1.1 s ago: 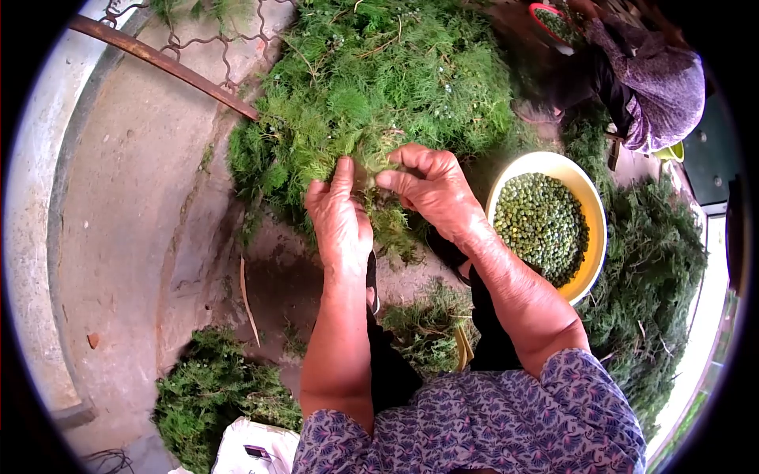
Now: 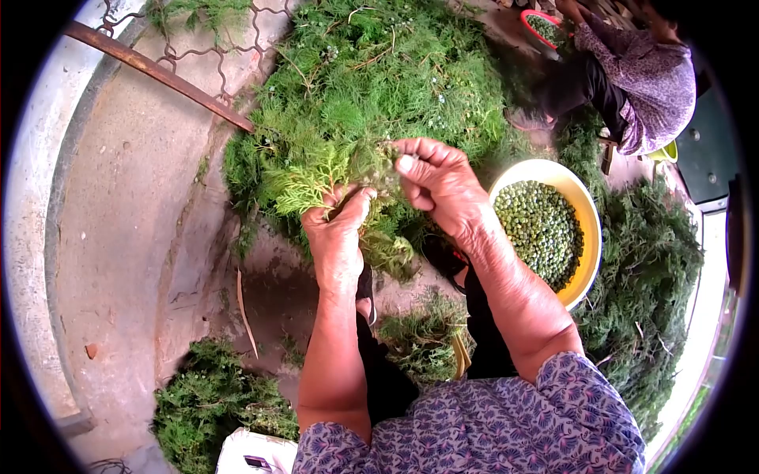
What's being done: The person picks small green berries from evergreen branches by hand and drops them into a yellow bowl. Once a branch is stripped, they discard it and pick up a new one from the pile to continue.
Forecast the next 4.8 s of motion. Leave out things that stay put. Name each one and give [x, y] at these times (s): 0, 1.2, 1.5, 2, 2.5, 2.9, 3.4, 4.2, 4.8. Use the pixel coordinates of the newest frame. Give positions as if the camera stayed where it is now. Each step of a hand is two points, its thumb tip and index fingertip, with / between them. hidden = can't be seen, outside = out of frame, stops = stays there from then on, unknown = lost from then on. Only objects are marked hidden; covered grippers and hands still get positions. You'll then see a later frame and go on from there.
handful of small green berries: hidden hidden [421, 170] [416, 179] [411, 188] [415, 174] [417, 181] [419, 192] hidden
left hand: [366, 192]/[361, 187] [364, 200]/[357, 196] [340, 197]/[335, 190] [375, 199]/[368, 194] [363, 193]/[348, 188] [369, 199]/[363, 194] [343, 191]/[348, 186] [347, 186]/[348, 179] [361, 187]/[359, 184]
right hand: [401, 157]/[394, 153] [383, 168]/[382, 182] [426, 134]/[417, 146] [386, 163]/[387, 168] [400, 153]/[395, 160] [413, 143]/[408, 160] [386, 171]/[383, 167] [405, 152]/[395, 153] [402, 150]/[397, 172]

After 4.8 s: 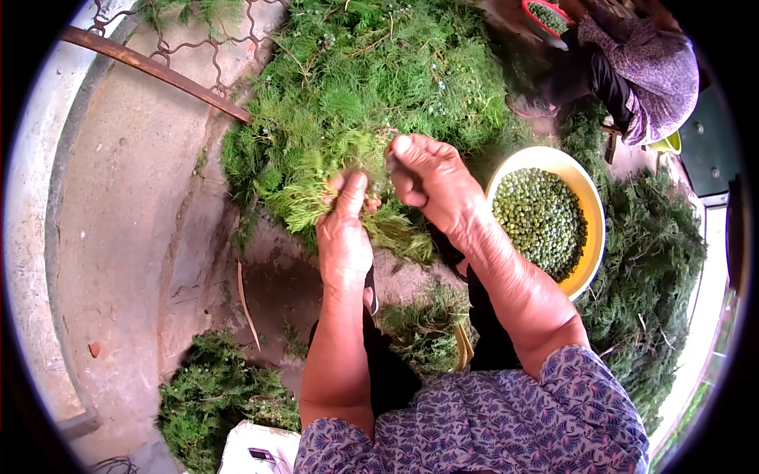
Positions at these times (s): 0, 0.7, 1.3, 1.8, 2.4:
evergreen branch: [350, 190] [347, 183] [338, 184] [346, 191] [355, 247]
left hand: [358, 175]/[356, 172] [341, 177]/[342, 181] [328, 172]/[334, 172] [342, 178]/[336, 178] [231, 205]/[241, 207]
right hand: [400, 136]/[395, 159] [377, 165]/[371, 171] [362, 185]/[360, 181] [358, 195]/[358, 184] [561, 180]/[557, 180]

